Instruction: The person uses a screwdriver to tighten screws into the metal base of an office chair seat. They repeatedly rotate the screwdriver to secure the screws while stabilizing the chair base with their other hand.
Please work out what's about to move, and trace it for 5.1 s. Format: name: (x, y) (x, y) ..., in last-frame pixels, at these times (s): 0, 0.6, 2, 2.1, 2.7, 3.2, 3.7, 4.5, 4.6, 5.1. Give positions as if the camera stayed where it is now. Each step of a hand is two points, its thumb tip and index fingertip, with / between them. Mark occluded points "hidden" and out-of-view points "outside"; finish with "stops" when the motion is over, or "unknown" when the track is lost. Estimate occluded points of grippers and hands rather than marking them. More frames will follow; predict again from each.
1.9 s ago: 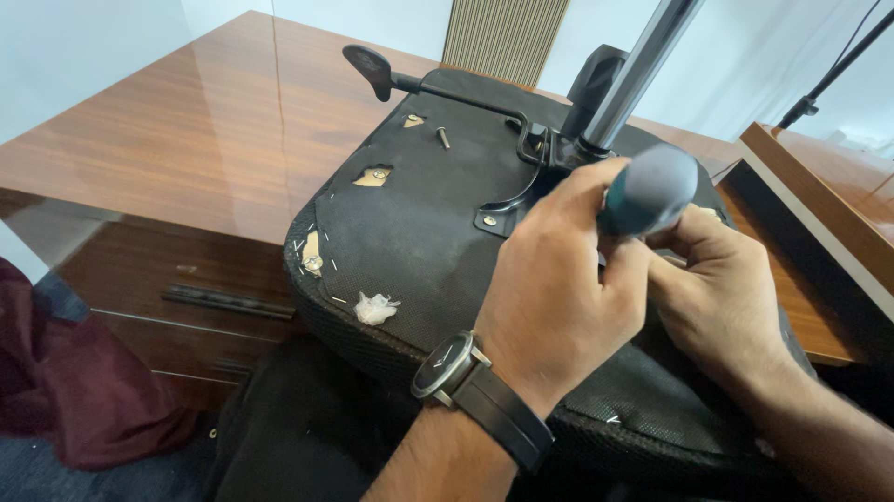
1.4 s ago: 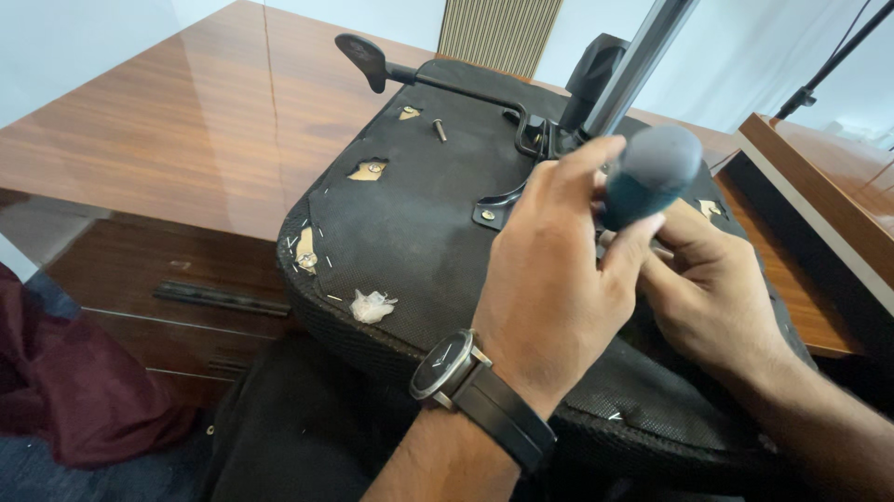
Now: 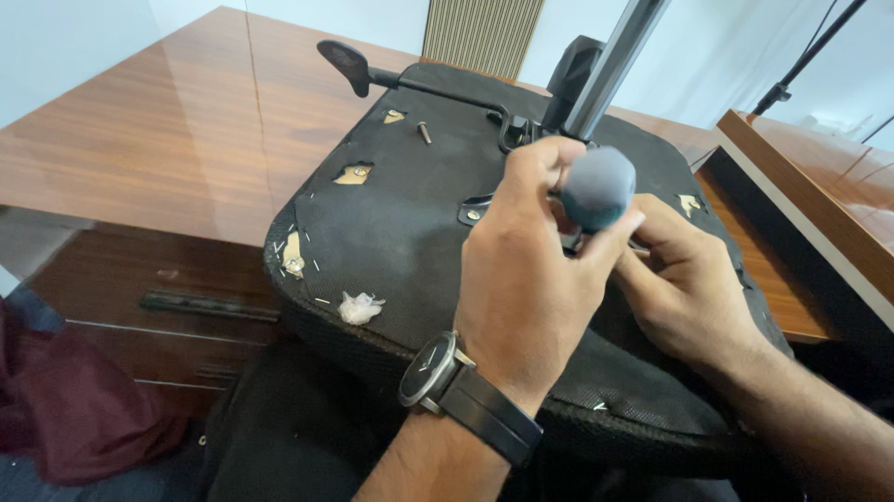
grey and teal screwdriver: (595, 194) (626, 214) (607, 199) (615, 207) (592, 212) (592, 218) (615, 229) (605, 222) (606, 225) (618, 187)
left hand: (640, 215)/(578, 154) (642, 230)/(599, 154) (613, 225)/(601, 155) (615, 235)/(605, 170) (642, 215)/(577, 153) (654, 224)/(583, 152) (640, 232)/(588, 156) (634, 236)/(604, 188) (633, 231)/(599, 154) (618, 225)/(607, 182)

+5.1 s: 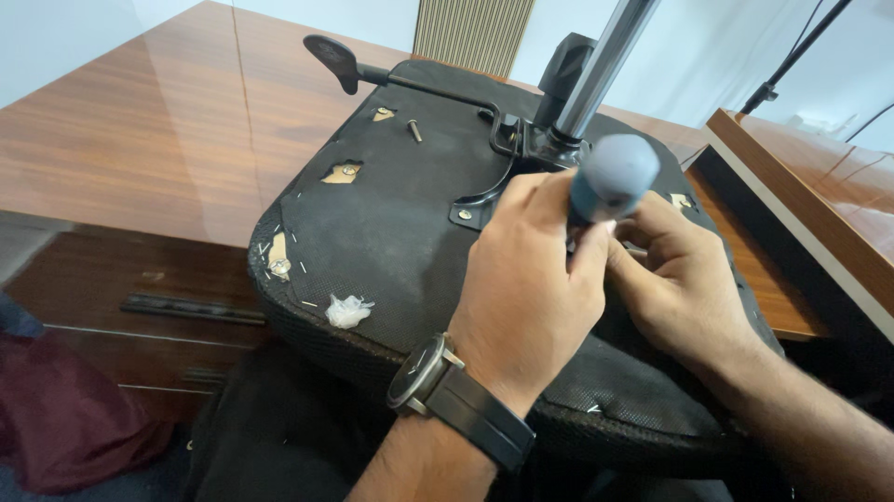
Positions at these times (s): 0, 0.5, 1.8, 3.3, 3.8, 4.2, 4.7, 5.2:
grey and teal screwdriver: (609, 184) (582, 220) (591, 206) (586, 220) (622, 203) (587, 196) (582, 209) (602, 186)
left hand: (610, 222)/(598, 179) (652, 221)/(582, 190) (622, 229)/(573, 157) (643, 226)/(575, 192) (637, 234)/(582, 170) (617, 213)/(586, 157) (632, 218)/(583, 180) (616, 222)/(593, 178)
right hand: (598, 242)/(587, 212) (594, 241)/(595, 221) (593, 240)/(595, 232) (592, 243)/(592, 220) (596, 237)/(599, 217) (601, 235)/(594, 223) (591, 240)/(585, 226) (594, 238)/(579, 220)

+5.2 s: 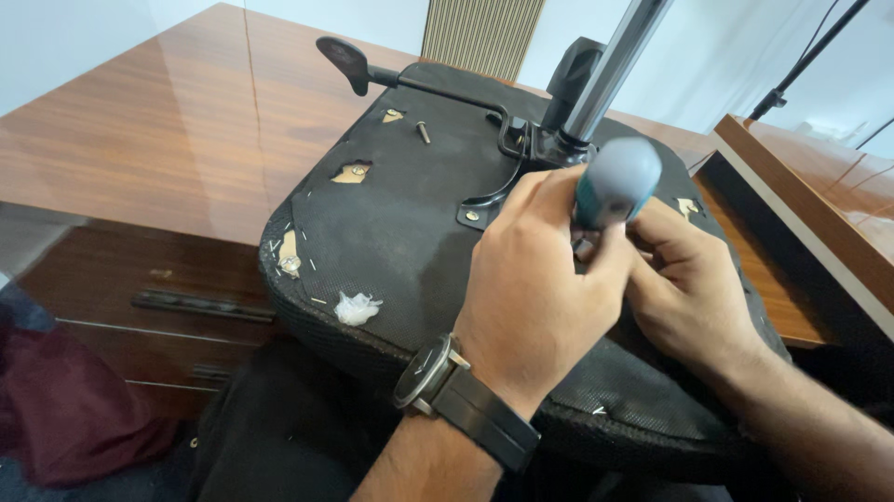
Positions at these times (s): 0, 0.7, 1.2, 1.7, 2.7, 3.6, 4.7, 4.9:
grey and teal screwdriver: (612, 190) (590, 204) (594, 201) (626, 195) (602, 214) (608, 201) (609, 186) (614, 203)
left hand: (625, 225)/(602, 181) (631, 219)/(589, 176) (631, 228)/(598, 184) (647, 225)/(599, 176) (648, 222)/(595, 171) (649, 223)/(609, 173) (622, 223)/(603, 165) (628, 223)/(606, 180)
right hand: (602, 242)/(587, 223) (599, 242)/(583, 238) (601, 244)/(590, 214) (604, 234)/(598, 216) (597, 244)/(585, 227) (606, 240)/(606, 235) (607, 233)/(605, 220) (601, 239)/(604, 213)

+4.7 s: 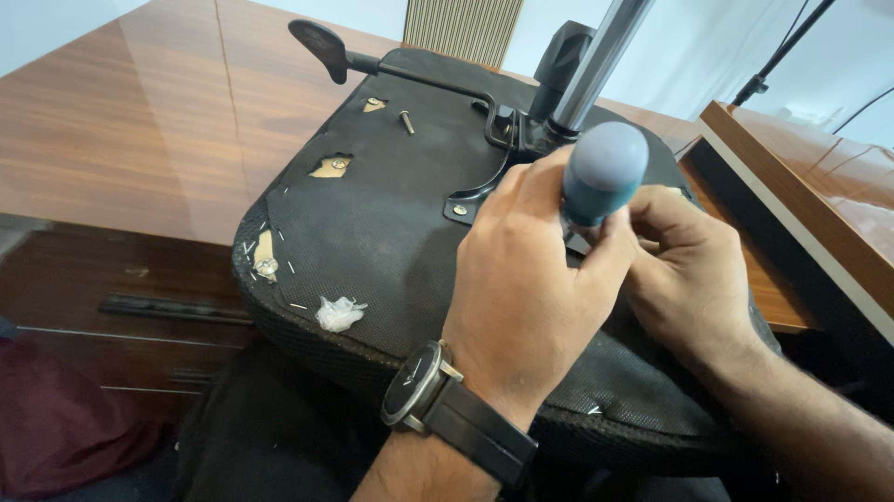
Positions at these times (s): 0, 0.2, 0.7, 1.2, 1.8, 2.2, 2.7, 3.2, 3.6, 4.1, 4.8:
grey and teal screwdriver: (601, 179) (606, 196) (596, 214) (579, 177) (567, 181) (570, 182) (580, 200) (580, 202) (586, 165) (573, 195) (643, 175)
left hand: (615, 218)/(594, 155) (621, 218)/(597, 172) (642, 218)/(572, 167) (600, 210)/(575, 160) (608, 200)/(569, 174) (621, 194)/(565, 162) (634, 203)/(592, 166) (629, 207)/(588, 163) (613, 201)/(580, 147) (632, 205)/(570, 143) (627, 220)/(622, 168)
right hand: (598, 227)/(595, 214) (591, 233)/(594, 205) (591, 238)/(588, 217) (589, 228)/(574, 204) (592, 225)/(580, 209) (588, 222)/(578, 217) (588, 235)/(577, 208) (598, 232)/(581, 214) (601, 230)/(584, 196) (593, 231)/(580, 201) (600, 226)/(603, 207)

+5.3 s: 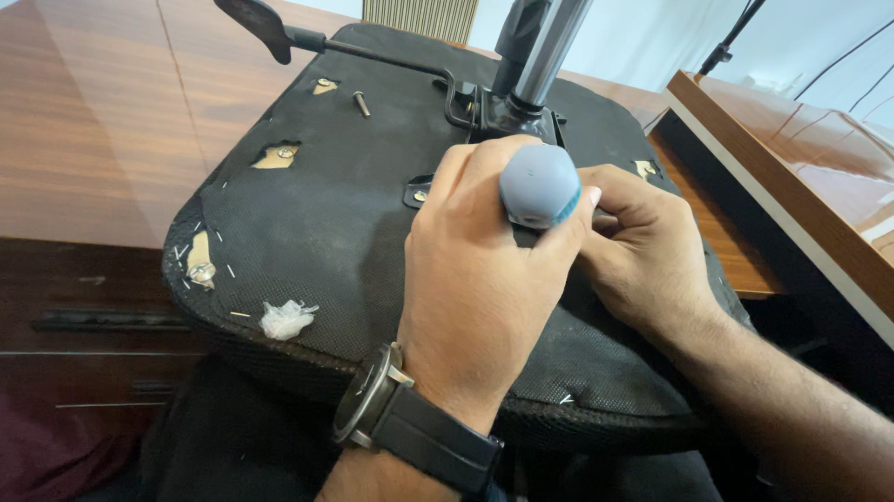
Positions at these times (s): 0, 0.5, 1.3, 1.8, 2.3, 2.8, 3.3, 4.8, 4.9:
grey and teal screwdriver: (539, 190) (538, 179) (535, 180) (541, 160) (533, 167) (552, 198) (547, 204) (532, 197) (535, 196)
left hand: (589, 193)/(545, 156) (584, 199)/(538, 159) (574, 199)/(536, 153) (559, 199)/(531, 140) (558, 205)/(535, 164) (577, 214)/(555, 153) (592, 203)/(553, 142) (575, 204)/(548, 171) (574, 203)/(547, 168)
right hand: (552, 216)/(550, 199) (555, 215)/(550, 196) (541, 210)/(541, 189) (549, 207)/(548, 192) (541, 214)/(531, 189) (539, 225)/(541, 186) (541, 215)/(544, 193) (543, 219)/(547, 189) (545, 222)/(533, 186)

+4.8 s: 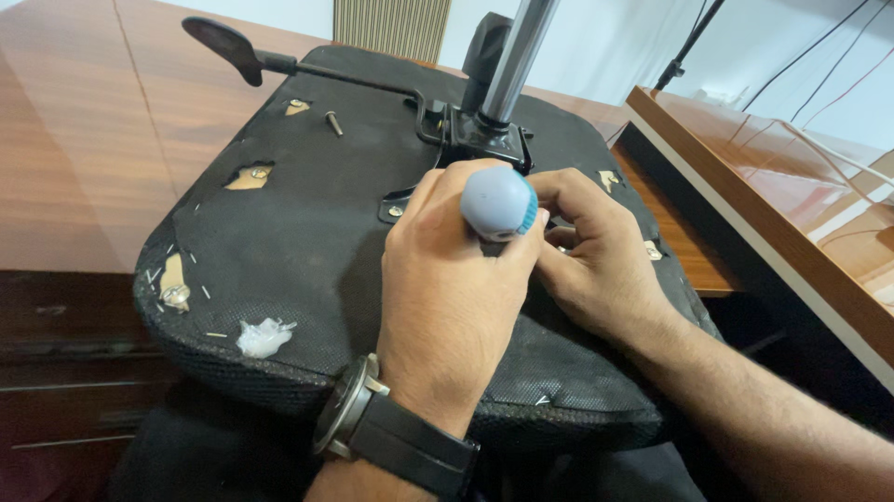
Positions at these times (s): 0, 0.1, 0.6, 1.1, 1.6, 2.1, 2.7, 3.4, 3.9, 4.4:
grey and teal screwdriver: (499, 208) (502, 207) (486, 200) (538, 197) (500, 191) (498, 194) (510, 203) (510, 194) (497, 200) (476, 190)
left hand: (539, 213)/(513, 183) (538, 212)/(512, 180) (534, 209)/(501, 194) (546, 227)/(517, 177) (538, 208)/(508, 184) (536, 210)/(510, 187) (549, 216)/(520, 183) (550, 221)/(530, 184) (555, 196)/(510, 145) (531, 196)/(495, 147)
right hand: (513, 228)/(516, 200) (514, 231)/(502, 197) (512, 230)/(499, 209) (515, 224)/(517, 207) (521, 224)/(519, 201) (520, 229)/(504, 198) (518, 226)/(521, 204) (522, 226)/(508, 193) (520, 231)/(503, 198) (511, 232)/(498, 193)

